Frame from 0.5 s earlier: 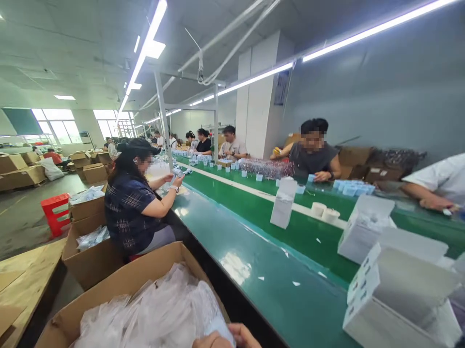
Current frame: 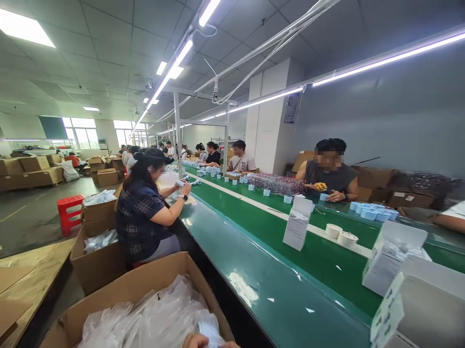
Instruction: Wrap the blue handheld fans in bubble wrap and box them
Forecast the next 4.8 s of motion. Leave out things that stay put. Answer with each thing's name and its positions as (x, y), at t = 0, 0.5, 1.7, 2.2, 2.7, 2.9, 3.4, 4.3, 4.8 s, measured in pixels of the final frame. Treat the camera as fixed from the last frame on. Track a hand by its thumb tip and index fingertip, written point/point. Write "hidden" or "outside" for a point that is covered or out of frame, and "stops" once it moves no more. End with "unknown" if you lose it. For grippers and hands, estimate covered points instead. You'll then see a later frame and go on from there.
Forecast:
light blue handheld fan: (211, 336) (200, 326) (233, 318) (277, 275) (305, 260) (310, 266) (312, 264) (347, 294) (324, 303)
clear bubble wrap bag: (208, 331) (200, 331) (230, 314) (275, 272) (302, 257) (308, 261) (308, 261) (347, 290) (324, 298)
small white product box: hidden hidden outside outside (341, 336) (343, 338) (352, 335) (336, 333) (339, 323)

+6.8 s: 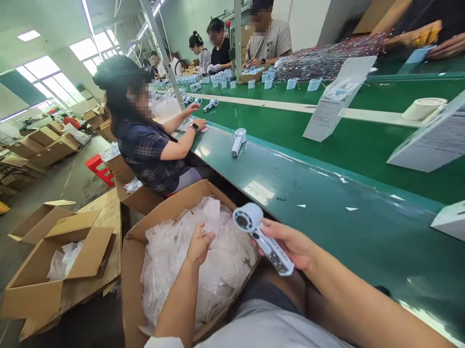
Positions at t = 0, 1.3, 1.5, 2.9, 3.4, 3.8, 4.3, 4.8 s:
light blue handheld fan: (262, 238) (260, 262) (265, 252) (268, 278) (262, 282) (247, 267) (252, 244) (329, 221)
clear bubble wrap bag: hidden (225, 263) (222, 257) (235, 259) (243, 258) (242, 263) (243, 240) (306, 226)
left hand: (216, 231)/(208, 223) (228, 264)/(213, 234) (216, 251)/(208, 237) (227, 262)/(234, 256) (245, 271)/(250, 268) (230, 249)/(230, 245) (256, 256)/(246, 224) (318, 178)/(303, 174)
right hand: (261, 229)/(253, 223) (262, 261)/(250, 241) (264, 249)/(257, 231) (254, 267)/(251, 247) (249, 260)/(250, 255) (257, 254)/(264, 255) (245, 255)/(243, 227) outside

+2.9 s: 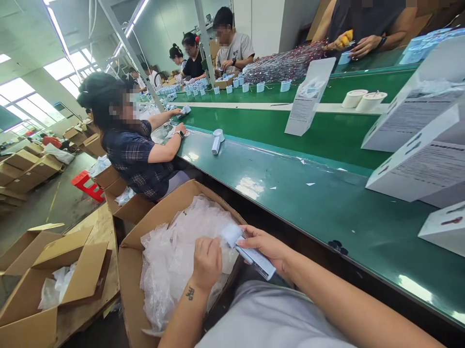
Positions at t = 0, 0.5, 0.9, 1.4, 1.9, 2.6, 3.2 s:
light blue handheld fan: (248, 251) (247, 258) (230, 245) (224, 220) (265, 188) (291, 133) (363, 95)
clear bubble wrap bag: (222, 244) (230, 242) (228, 244) (222, 221) (262, 198) (284, 136) (350, 98)
small white product box: hidden hidden hidden hidden hidden (405, 109) (392, 159)
left hand: (215, 247)/(221, 241) (232, 252)/(236, 249) (215, 234)/(216, 231) (231, 230)/(223, 207) (263, 159)/(256, 159) (257, 126)/(245, 126) (321, 92)/(298, 94)
right hand: (237, 245)/(235, 231) (235, 243)/(236, 239) (240, 235)/(245, 235) (225, 233)/(221, 210) (404, 129)/(416, 89) (316, 167)/(305, 151) (350, 166)/(334, 143)

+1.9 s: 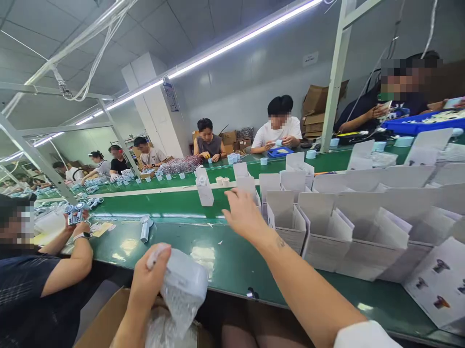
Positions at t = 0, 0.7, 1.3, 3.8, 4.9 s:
light blue handheld fan: (179, 274) (180, 226) (198, 205) (185, 189) hidden
clear bubble wrap bag: (179, 285) (177, 229) (194, 207) (184, 187) hidden
small white product box: (248, 194) (213, 209) (222, 232) (182, 191) (169, 211)
light blue handheld fan: (146, 229) hidden hidden (147, 227) (186, 337)
left hand: (170, 249)/(169, 247) (156, 229)/(152, 227) (181, 207)/(174, 207) (151, 237)/(149, 240) outside
right hand: (224, 212)/(219, 196) (210, 238)/(201, 228) (224, 232)/(211, 220) (186, 197)/(188, 180) (186, 340)/(192, 329)

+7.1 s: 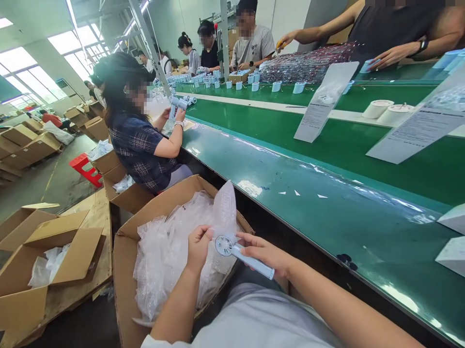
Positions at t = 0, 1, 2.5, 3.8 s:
light blue handheld fan: (243, 256) (250, 278) (249, 256) (304, 228)
clear bubble wrap bag: (223, 215) (223, 254) (226, 233) (298, 221)
left hand: (213, 229)/(215, 231) (232, 233)/(226, 241) (226, 252)/(233, 248) (306, 198)/(286, 194)
right hand: (239, 251)/(232, 237) (251, 293)/(234, 250) (237, 243)/(245, 243) outside

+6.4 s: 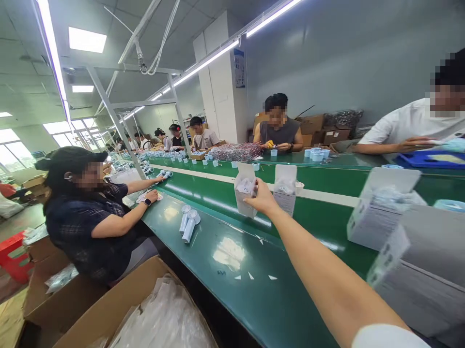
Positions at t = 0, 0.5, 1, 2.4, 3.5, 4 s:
light blue handheld fan: (246, 192) (239, 181) hidden hidden hidden hidden
clear bubble wrap bag: (245, 190) (239, 179) hidden hidden hidden hidden
small white product box: (246, 203) (237, 185) (244, 189) stops
light blue handheld fan: (191, 225) (191, 225) (192, 226) outside outside outside

